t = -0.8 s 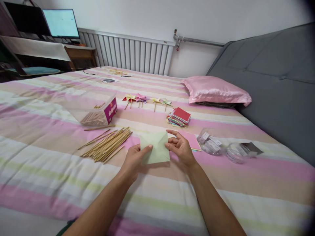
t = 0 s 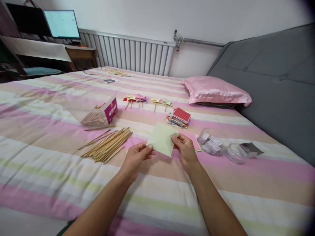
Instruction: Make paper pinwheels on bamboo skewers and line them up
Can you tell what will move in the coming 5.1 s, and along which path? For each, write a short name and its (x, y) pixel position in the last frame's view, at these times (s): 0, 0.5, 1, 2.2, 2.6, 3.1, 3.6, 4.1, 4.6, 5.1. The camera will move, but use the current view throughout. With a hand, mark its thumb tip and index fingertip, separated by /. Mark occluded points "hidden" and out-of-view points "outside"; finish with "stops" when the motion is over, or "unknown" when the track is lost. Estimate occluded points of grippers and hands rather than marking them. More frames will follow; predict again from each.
light green square pinwheel paper: (162, 139) (160, 137) (160, 137) (160, 144) (156, 150) (155, 151) stops
left hand: (155, 146)/(155, 147) (152, 143)/(150, 145) (149, 141)/(150, 143) (153, 143)/(157, 143) (152, 145)/(153, 147) (154, 147)/(155, 150) (157, 151)/(158, 150) (158, 154)/(159, 152) (159, 154)/(157, 153) (160, 152)/(158, 148)
right hand: (172, 137)/(171, 137) (170, 138)/(171, 135) (170, 138)/(172, 132) (166, 150)/(165, 146) (162, 156)/(161, 155) (162, 157)/(163, 158) (161, 153)/(164, 156) (160, 154)/(165, 157) (160, 154)/(164, 156) (161, 151)/(163, 134)

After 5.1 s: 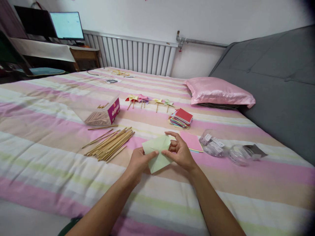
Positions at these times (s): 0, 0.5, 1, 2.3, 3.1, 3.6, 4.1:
light green square pinwheel paper: (158, 153) (159, 154) (158, 154) (149, 146) (151, 146) (154, 146) (155, 146)
left hand: (162, 151)/(160, 148) (162, 153)/(160, 150) (161, 152)/(158, 150) (148, 143)/(148, 141) (154, 146)/(153, 145) (157, 147)/(156, 147) (158, 147)/(157, 146)
right hand: (163, 151)/(166, 134) (163, 151)/(166, 132) (163, 150)/(165, 132) (159, 159)/(154, 152) (159, 150)/(159, 152) (160, 148)/(163, 152) (160, 149)/(164, 153)

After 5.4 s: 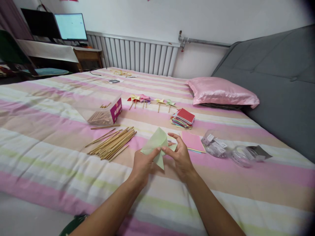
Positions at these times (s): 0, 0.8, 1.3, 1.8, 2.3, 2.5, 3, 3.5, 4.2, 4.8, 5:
light green square pinwheel paper: (159, 147) (161, 159) (160, 159) (160, 159) (161, 160) (160, 157) (160, 155) (159, 154) (149, 145) (151, 145) (153, 144)
left hand: (162, 147)/(161, 147) (164, 154)/(163, 158) (162, 154)/(162, 158) (162, 157)/(162, 158) (164, 158)/(163, 157) (164, 153)/(162, 153) (162, 151)/(160, 149) (161, 151)/(160, 147) (150, 143)/(149, 140) (154, 144)/(153, 143) (155, 145)/(154, 144)
right hand: (163, 147)/(169, 134) (164, 157)/(163, 139) (163, 157)/(164, 138) (163, 158)/(163, 138) (162, 159)/(163, 138) (163, 154)/(166, 134) (165, 145)/(167, 133) (169, 139)/(168, 133) (159, 158)/(154, 152) (158, 150)/(157, 154) (158, 149)/(159, 153)

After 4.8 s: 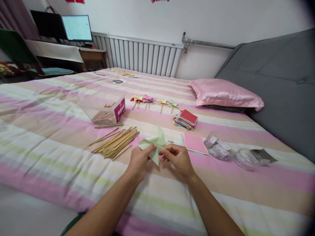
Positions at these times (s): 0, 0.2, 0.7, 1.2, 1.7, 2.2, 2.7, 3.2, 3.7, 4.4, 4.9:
light green square pinwheel paper: (155, 145) (157, 144) (159, 145) (160, 145) (160, 144) (159, 146) (162, 147) (163, 153) (162, 160) (161, 154) (160, 153)
left hand: (158, 144)/(157, 143) (159, 145)/(157, 144) (162, 146)/(160, 144) (164, 147)/(163, 145) (164, 147)/(163, 146) (162, 146)/(160, 146) (164, 147)/(164, 147) (162, 148)/(162, 152) (162, 157)/(158, 161) (161, 153)/(160, 153) (161, 149)/(159, 152)
right hand: (161, 150)/(161, 154) (162, 149)/(162, 153) (163, 147)/(165, 150) (164, 147)/(165, 151) (163, 147)/(165, 152) (163, 147)/(168, 149) (165, 147)/(172, 136) (167, 149)/(171, 137) (165, 156)/(166, 140) (166, 150)/(166, 138) (171, 142)/(174, 133)

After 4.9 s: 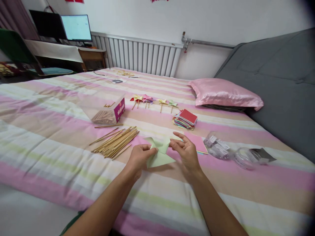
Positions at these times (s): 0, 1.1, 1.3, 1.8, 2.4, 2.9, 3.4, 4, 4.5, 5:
light green square pinwheel paper: (159, 152) (154, 142) (155, 142) (157, 142) (157, 141) (149, 139) (155, 144) (153, 141) stops
left hand: (161, 148)/(159, 151) (155, 143)/(153, 148) (157, 143)/(154, 148) (160, 145)/(158, 149) (159, 144)/(158, 148) (150, 140)/(148, 144) (155, 143)/(154, 148) (153, 142)/(152, 146) stops
right hand: (171, 141)/(174, 133) (159, 151)/(159, 152) (160, 150)/(160, 152) (161, 148)/(162, 151) (161, 148)/(161, 151) (177, 145)/(175, 137) (173, 148)/(167, 147) (173, 145)/(170, 142) (174, 145)/(170, 142) (175, 146)/(170, 142)

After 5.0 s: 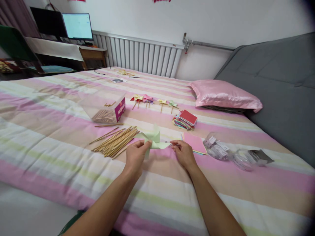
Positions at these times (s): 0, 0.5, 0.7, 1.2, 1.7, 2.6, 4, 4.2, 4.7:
light green square pinwheel paper: (153, 140) (152, 140) (153, 140) (153, 139) (153, 140) (160, 142) (165, 145) stops
left hand: (153, 142)/(151, 145) (152, 141)/(151, 145) (152, 141)/(152, 145) (153, 141)/(151, 144) (154, 142)/(152, 145) (162, 146)/(161, 149) (163, 149)/(163, 151) stops
right hand: (175, 147)/(170, 142) (174, 148)/(168, 144) (173, 148)/(167, 146) (172, 149)/(167, 149) (174, 141)/(172, 141) (163, 149)/(161, 148) (164, 149)/(161, 145) stops

